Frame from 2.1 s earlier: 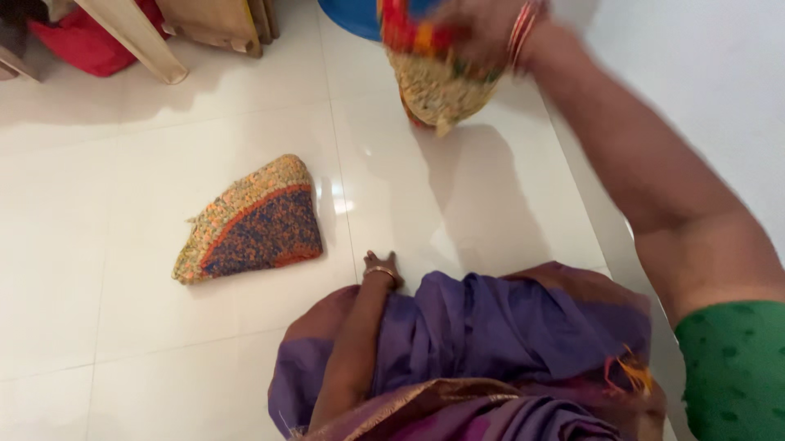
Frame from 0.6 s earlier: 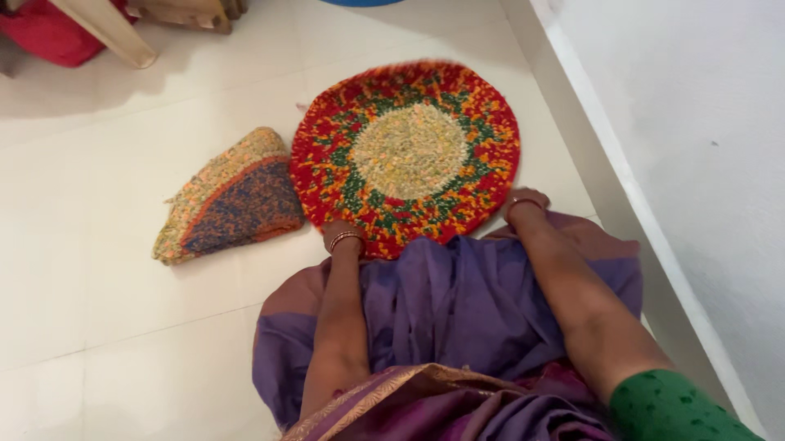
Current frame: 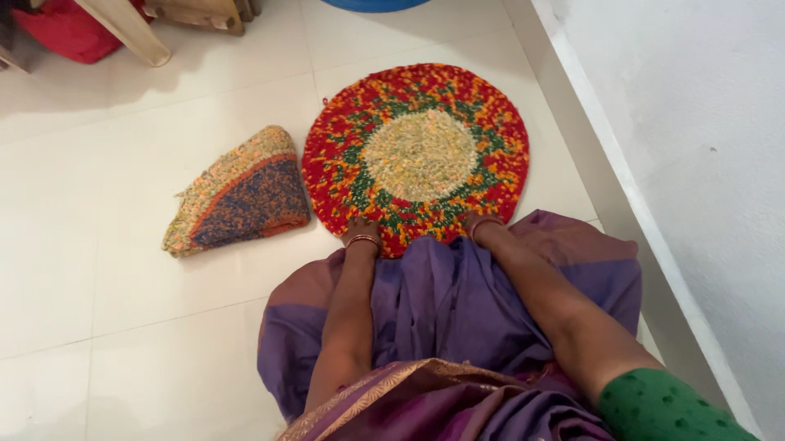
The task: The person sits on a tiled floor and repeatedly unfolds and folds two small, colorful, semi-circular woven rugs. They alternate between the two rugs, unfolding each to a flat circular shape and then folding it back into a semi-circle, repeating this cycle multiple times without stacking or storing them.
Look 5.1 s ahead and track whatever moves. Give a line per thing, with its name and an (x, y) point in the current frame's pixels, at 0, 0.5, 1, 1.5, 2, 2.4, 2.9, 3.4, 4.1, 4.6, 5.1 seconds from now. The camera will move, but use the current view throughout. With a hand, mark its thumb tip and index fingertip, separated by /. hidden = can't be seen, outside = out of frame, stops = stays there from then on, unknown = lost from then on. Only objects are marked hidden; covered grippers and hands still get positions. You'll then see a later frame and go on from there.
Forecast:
round red, green and cream woven rug: (417, 157) (417, 165) (417, 165) (417, 165) (419, 163) (417, 162) (419, 157) (441, 184) (434, 163) (429, 174) (464, 172)
left hand: (377, 238)/(376, 222) (390, 206)/(383, 197) (439, 281)/(431, 280) (448, 287)/(441, 280) (398, 240)/(399, 236) (406, 252)/(402, 225) (384, 223)/(384, 213) (356, 244)/(348, 235) (341, 191)/(322, 196) (325, 217)/(310, 216) (362, 218)/(361, 219)
right hand: (462, 243)/(462, 217) (439, 257)/(438, 251) (443, 278)/(441, 273) (450, 284)/(447, 278) (448, 260)/(445, 239) (442, 230)/(439, 221) (481, 208)/(465, 197) (517, 222)/(510, 210) (520, 174)/(550, 157) (529, 180)/(556, 176) (577, 134)/(584, 132)

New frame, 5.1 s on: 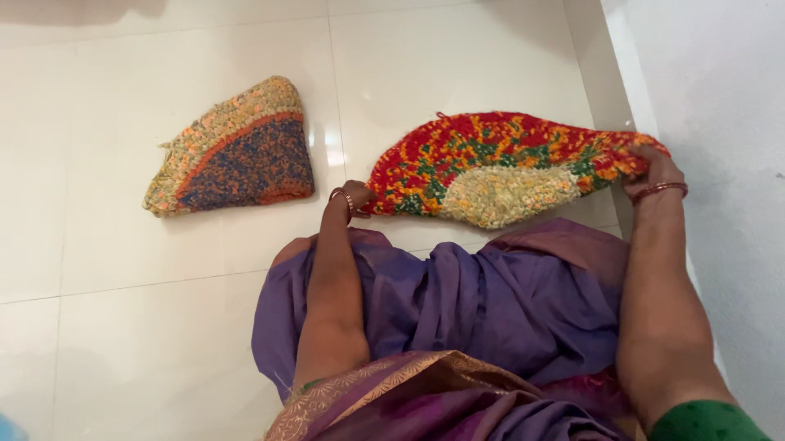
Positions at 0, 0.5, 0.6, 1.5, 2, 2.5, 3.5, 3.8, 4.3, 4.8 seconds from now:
round red, green and cream woven rug: (503, 168) (458, 170) (454, 173) (445, 178) (427, 176) (249, 192) (224, 154) stops
oval navy, orange and beige woven rug: (237, 153) (237, 153) (237, 153) (237, 162) (245, 106) (255, 97) (404, 103) (453, 104) (430, 122) (429, 130)
left hand: (375, 196)/(373, 197) (379, 194)/(378, 198) (379, 208)/(377, 196) (251, 178)/(259, 183) (231, 112)/(232, 100) (250, 106)/(251, 99) (413, 127)/(385, 116) (381, 140)/(351, 137) (402, 225)/(352, 171) (403, 225)/(355, 171)
right hand: (636, 143)/(642, 140) (396, 201)/(403, 177) (395, 201)/(399, 181) (465, 205)/(497, 167) (446, 206)/(473, 159) (344, 163)/(354, 138) (446, 62)/(451, 60) (561, 117)/(575, 111) (464, 106)/(465, 85) (451, 94)/(459, 76)

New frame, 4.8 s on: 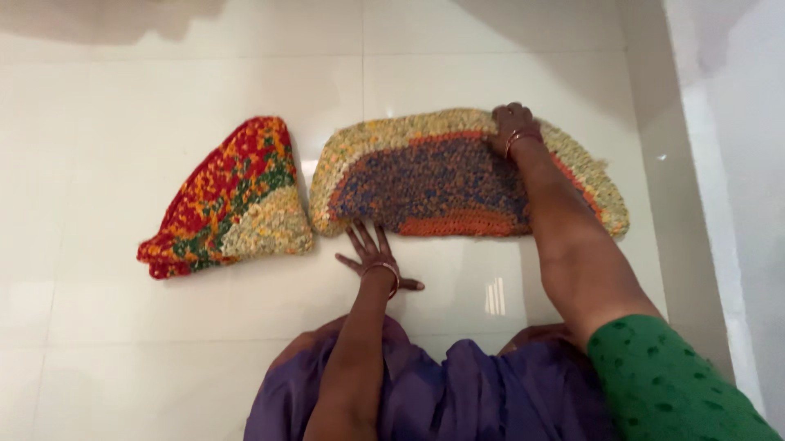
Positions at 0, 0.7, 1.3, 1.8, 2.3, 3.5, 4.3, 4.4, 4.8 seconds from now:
oval navy, orange and beige woven rug: (460, 175) (452, 185) (471, 235) (474, 228) (552, 73) (469, 189) (471, 187) (473, 188) (456, 182)
left hand: (425, 290)/(376, 222) (417, 280)/(369, 219) (351, 271)/(312, 229) (337, 255)/(334, 247) (253, 26)/outside (335, 239)/(327, 212) (326, 242)/(318, 231) (342, 248)/(333, 244) (364, 252)/(335, 242)
right hand: (488, 138)/(498, 117) (511, 183)/(507, 167) (504, 331)/(491, 310) (549, 277)/(545, 257) outside (511, 306)/(508, 290) (512, 300)/(502, 281) (522, 293)/(518, 275) (531, 281)/(549, 257)

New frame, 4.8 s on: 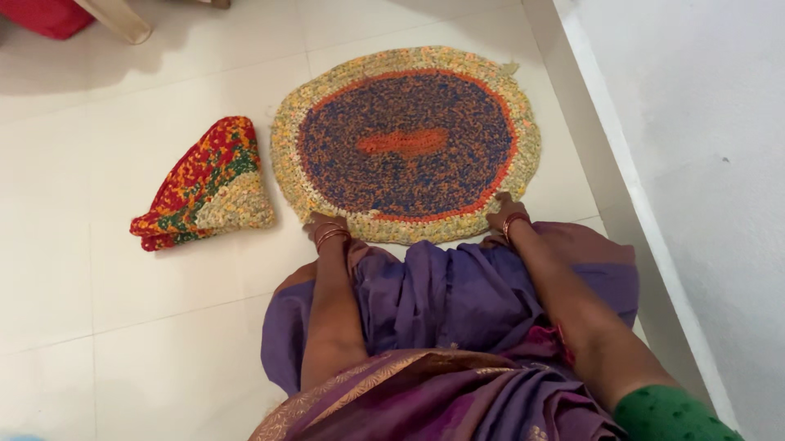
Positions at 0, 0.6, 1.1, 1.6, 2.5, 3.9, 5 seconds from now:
round red, green and cream woven rug: (211, 190) (211, 190) (211, 190) (211, 190) (211, 190) (211, 190) (176, 180)
oval navy, orange and beige woven rug: (405, 143) (409, 141) (405, 137) (415, 179) (419, 165) (478, 164) (452, 179)
left hand: (338, 218)/(313, 215) (332, 213)/(331, 201) (318, 210)/(319, 200) (333, 238)/(328, 226) (300, 170)/(296, 163) (346, 185)/(349, 186) (235, 207)/(242, 247)
right hand: (487, 217)/(500, 195) (498, 198)/(493, 186) (510, 189)/(506, 179) (502, 233)/(504, 218) (527, 132)/(528, 125) (581, 117)/(590, 112) (474, 194)/(503, 184)

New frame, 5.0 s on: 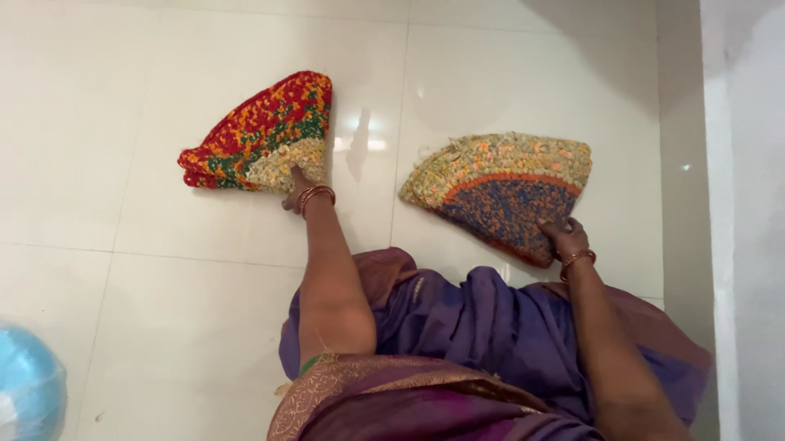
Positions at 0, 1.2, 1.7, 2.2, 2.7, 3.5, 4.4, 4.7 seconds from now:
round red, green and cream woven rug: (270, 138) (74, 215) (348, 86) (488, 100) (516, 136) (500, 129) (502, 157) (493, 134)
oval navy, orange and beige woven rug: (509, 192) (293, 142) stops
left hand: (294, 165)/(287, 205) (107, 260)/(104, 245) (413, 124)/(399, 114) (471, 160)/(460, 151) (462, 208)/(447, 193) (459, 195)/(445, 179) (402, 117)/(405, 113) (403, 120)/(405, 114)
right hand: (540, 223)/(571, 219) (354, 138)/(374, 107) (375, 124)/(390, 47) (557, 69)/(552, 70) (593, 182)/(603, 170) (492, 120)/(483, 92) (463, 221)/(464, 173) (453, 198)/(457, 152)

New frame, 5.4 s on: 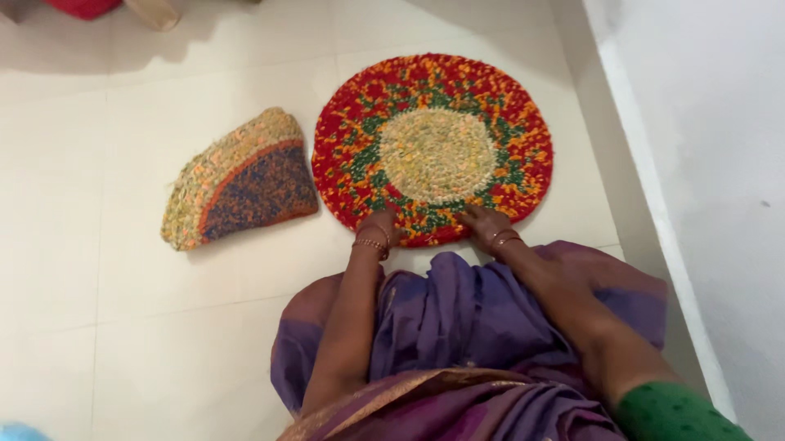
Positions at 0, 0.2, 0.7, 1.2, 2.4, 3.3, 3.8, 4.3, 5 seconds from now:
round red, green and cream woven rug: (434, 151) (431, 148) (439, 148) (462, 186) (451, 50) (427, 159) (428, 158) (431, 165) (437, 165)
left hand: (401, 229)/(394, 213) (396, 240)/(391, 218) (387, 245)/(378, 208) (359, 247)/(358, 237) (288, 49)/(281, 46) (371, 249)/(377, 227) (370, 248)/(375, 223) (369, 248)/(368, 226) (352, 234)/(355, 226)
right hand: (471, 231)/(459, 216) (473, 230)/(463, 220) (491, 229)/(483, 217) (538, 260)/(529, 244) (626, 10)/outside (495, 267)/(492, 237) (493, 263)/(492, 235) (498, 245)/(492, 240) (524, 223)/(520, 211)

